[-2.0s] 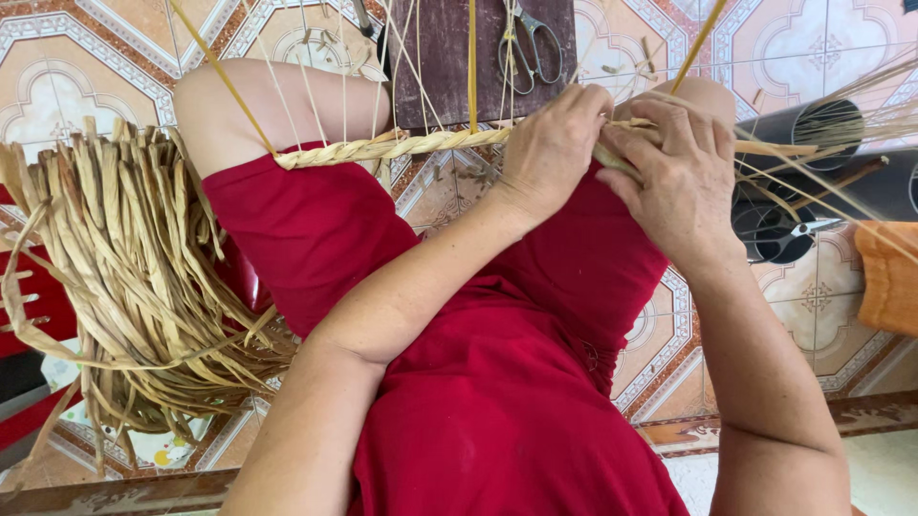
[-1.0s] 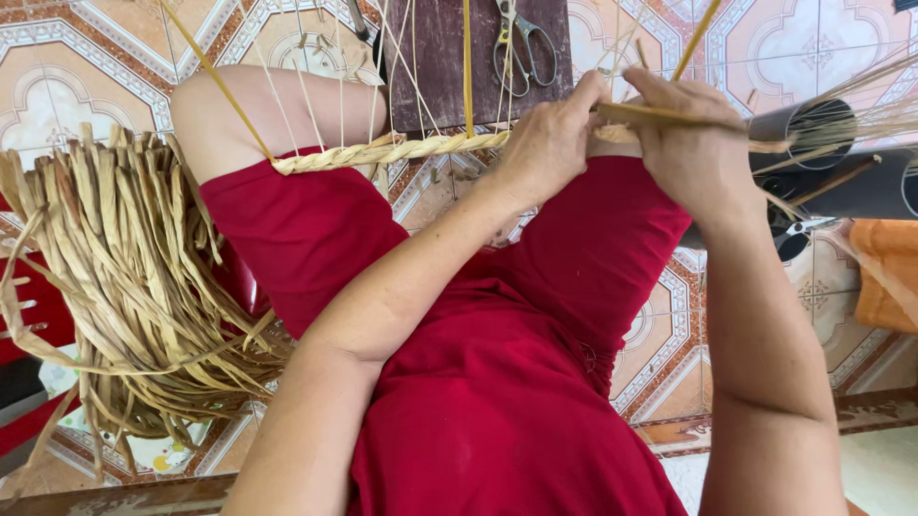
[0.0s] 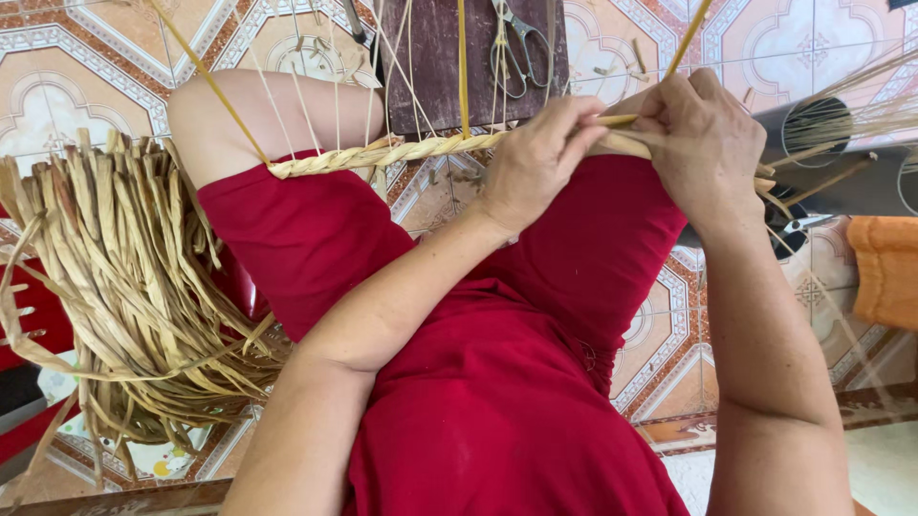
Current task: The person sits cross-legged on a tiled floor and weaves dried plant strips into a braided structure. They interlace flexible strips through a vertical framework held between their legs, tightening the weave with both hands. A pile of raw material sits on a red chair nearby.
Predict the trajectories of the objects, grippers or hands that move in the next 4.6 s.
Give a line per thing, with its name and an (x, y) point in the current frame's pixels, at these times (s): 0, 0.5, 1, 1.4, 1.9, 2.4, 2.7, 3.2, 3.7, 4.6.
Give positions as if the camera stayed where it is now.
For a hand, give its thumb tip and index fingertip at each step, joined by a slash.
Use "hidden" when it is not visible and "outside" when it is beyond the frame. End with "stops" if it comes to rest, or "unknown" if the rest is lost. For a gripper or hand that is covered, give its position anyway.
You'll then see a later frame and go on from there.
left hand: (605, 133)/(599, 109) (621, 110)/(623, 106) (620, 116)/(614, 113) (620, 113)/(610, 113) (640, 122)/(645, 115) (652, 109)/(628, 130) (649, 113)/(638, 132) (643, 114)/(642, 129) (650, 141)/(638, 150) (661, 114)/(651, 100)
right hand: (643, 123)/(659, 118) (647, 164)/(669, 149) (653, 151)/(667, 142) (676, 161)/(680, 148) (662, 93)/(663, 85) (669, 133)/(679, 116) (669, 136)/(669, 117) (687, 167)/(694, 174) (692, 107)/(690, 109) (701, 90)/(707, 71)

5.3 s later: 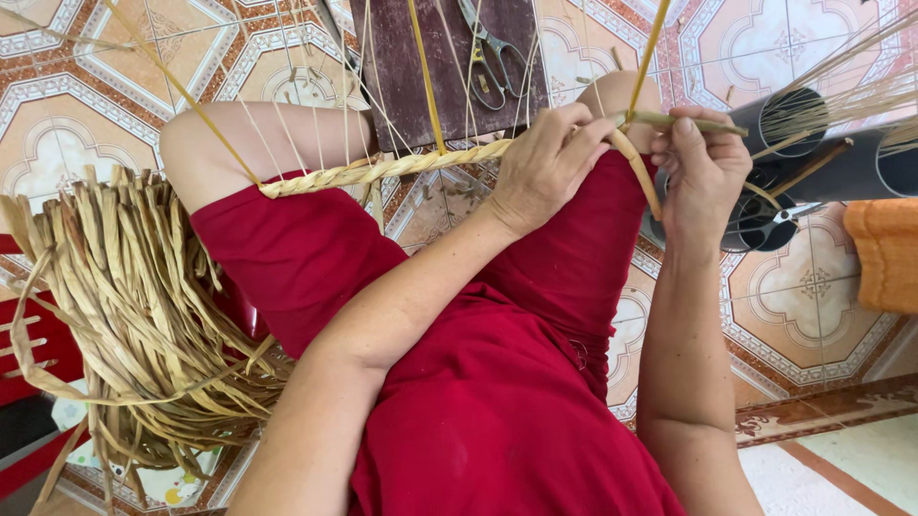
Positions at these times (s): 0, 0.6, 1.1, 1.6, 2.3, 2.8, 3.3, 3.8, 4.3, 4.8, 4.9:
weaving frame with braided edge: (442, 158) (438, 157) (437, 159) (458, 157) (488, 175) (480, 164) (368, 219) (368, 219) (444, 164) (472, 146) (477, 144)
long dried plant strip: hidden hidden hidden hidden hidden hidden hidden (467, 271) (804, 190) (675, 111) (671, 110)
left hand: (610, 145)/(613, 115) (625, 117)/(623, 104) (621, 125)/(623, 112) (650, 134)/(657, 123) (181, 197)/(186, 187) unknown
right hand: (684, 119)/(681, 112) (644, 148)/(650, 137) (638, 118)/(645, 114) (661, 146)/(666, 133) (673, 183)/(682, 176) (667, 157)/(661, 146) (647, 224)/(674, 172) (600, 221)/(588, 205) (809, 165)/(817, 150) (684, 122)/(688, 103) (674, 118)/(680, 101)

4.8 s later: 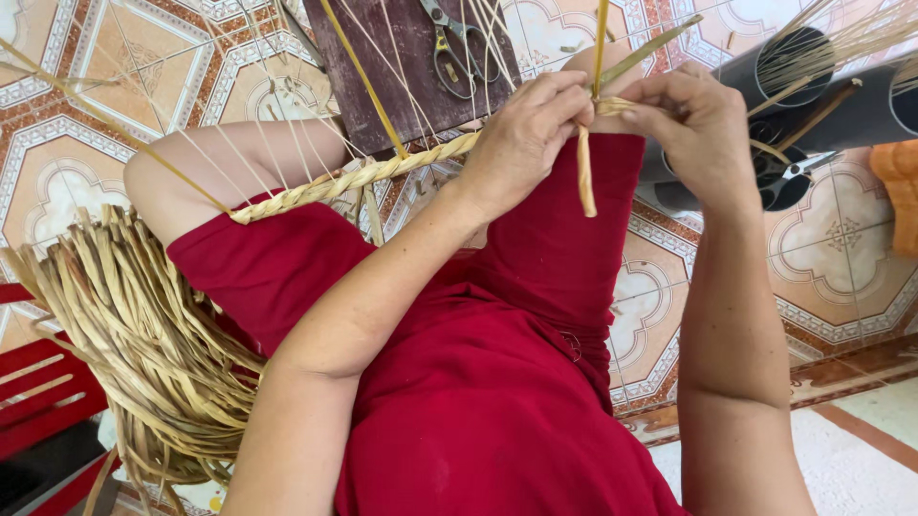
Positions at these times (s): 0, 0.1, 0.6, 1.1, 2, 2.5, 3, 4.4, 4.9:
long dried plant strip: (614, 107) (609, 107) (618, 127) (710, 180) (685, 194) (602, 138) (625, 169) hidden hidden
left hand: (576, 126)/(579, 119) (572, 127)/(577, 120) (565, 127)/(567, 119) (568, 129)/(568, 122) (565, 120)/(568, 115) (561, 116)/(573, 105) (588, 107)/(583, 90) (614, 118)/(628, 87) (601, 112)/(610, 111)
right hand: (628, 117)/(630, 96) (617, 113)/(621, 95) (589, 122)/(605, 113) (600, 120)/(606, 117) (586, 118)/(596, 110) (608, 111)/(609, 84) (629, 107)/(633, 99) (608, 125)/(609, 110) (621, 99)/(614, 92)

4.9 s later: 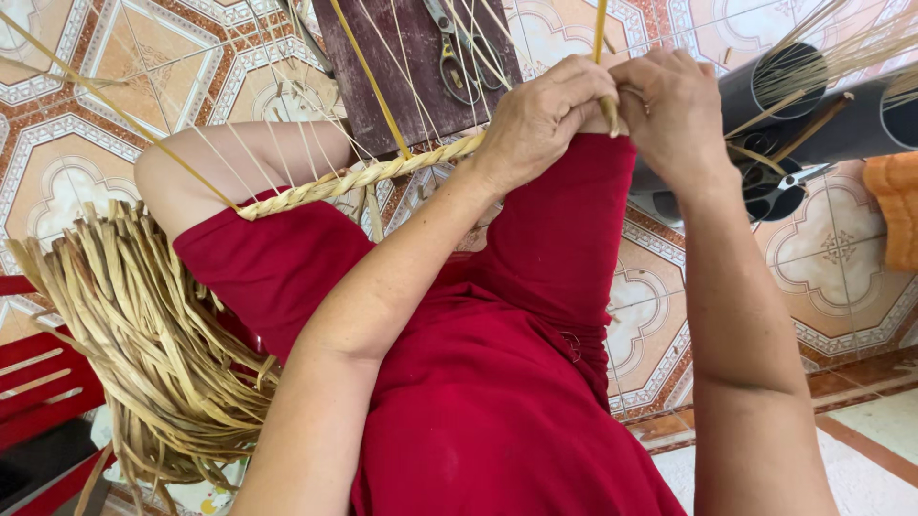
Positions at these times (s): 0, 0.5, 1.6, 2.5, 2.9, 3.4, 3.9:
long dried plant strip: hidden (706, 154) (582, 62) (562, 128) (484, 166) (467, 297) (463, 297)
left hand: (603, 104)/(612, 103) (591, 109)/(605, 97) (582, 81)/(564, 10) (548, 168)/(539, 148) (501, 207)/(506, 214) (501, 208)/(506, 194) (564, 128)/(545, 130)
right hand: (623, 92)/(615, 85) (603, 82)/(604, 72) (585, 109)/(590, 83) (593, 127)/(597, 103) (585, 123)/(573, 103) (572, 118)/(569, 106) (590, 106)/(581, 96)

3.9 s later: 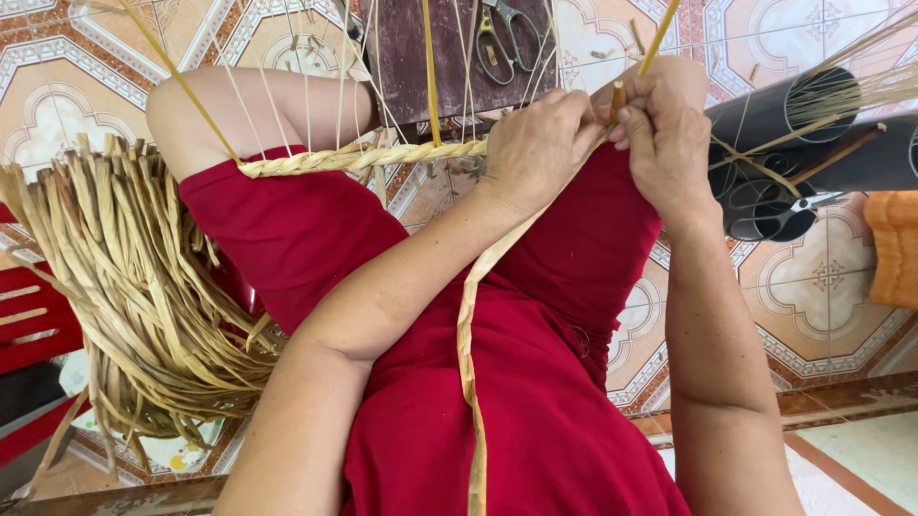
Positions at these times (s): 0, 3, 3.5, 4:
weaving frame with braided edge: (436, 149) (480, 152) (435, 165) (444, 156)
long dried plant strip: (472, 282) (453, 311) (423, 349) (422, 343)
long dried plant strip: hidden hidden (367, 234) (400, 220)
right hand: (631, 105)/(625, 93) (670, 108)/(656, 93) (605, 103)/(614, 96) (650, 114)/(653, 113)

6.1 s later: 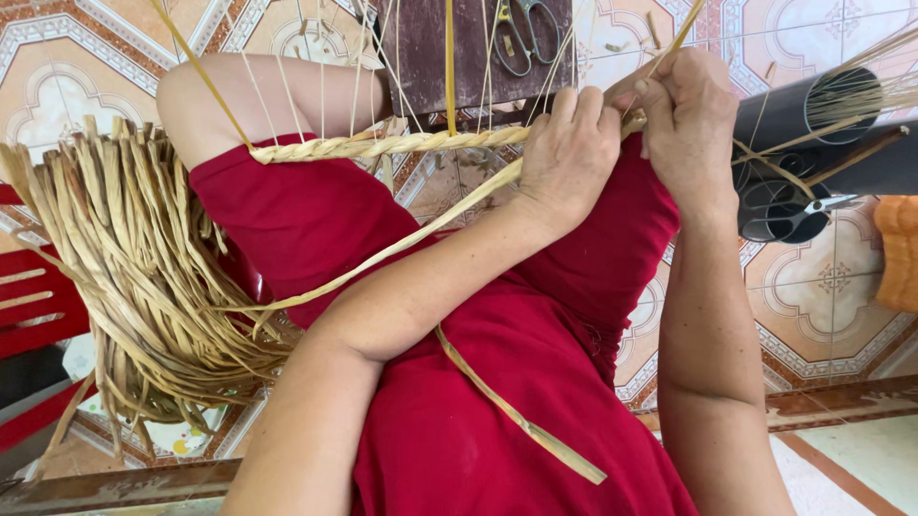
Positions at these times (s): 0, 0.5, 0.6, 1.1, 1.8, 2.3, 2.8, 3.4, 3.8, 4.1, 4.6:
weaving frame with braided edge: (452, 140) (451, 142) (453, 142) (446, 128) (447, 144) (448, 145) (488, 138) (442, 140) stops
long dried plant strip: (450, 350) (449, 348) (446, 348) (408, 329) (481, 241) (513, 244) (482, 79) (386, 137) (379, 155) (377, 152) (372, 152)
long dried plant strip: (416, 236) (451, 227) (295, 318) (477, 215) (436, 283) (466, 268) (488, 231) (486, 252) (497, 233) (492, 237) (475, 190)
left hand: (605, 136)/(600, 126) (604, 136)/(609, 115) (600, 138)/(601, 121) (572, 112)/(557, 124) (589, 115)/(570, 120) (640, 92)/(633, 102) (514, 74)/(493, 16) (614, 107)/(601, 107) (578, 115)/(562, 105) (573, 116)/(557, 107) (568, 143)/(571, 128)
right hand: (647, 78)/(650, 86) (649, 89)/(645, 84) (674, 83)/(661, 81) (604, 121)/(596, 110) (627, 109)/(616, 94) (627, 106)/(618, 89) (590, 101)/(585, 95) (604, 103)/(603, 95) (591, 118)/(597, 103) (596, 102)/(607, 89) (620, 85)/(622, 84)

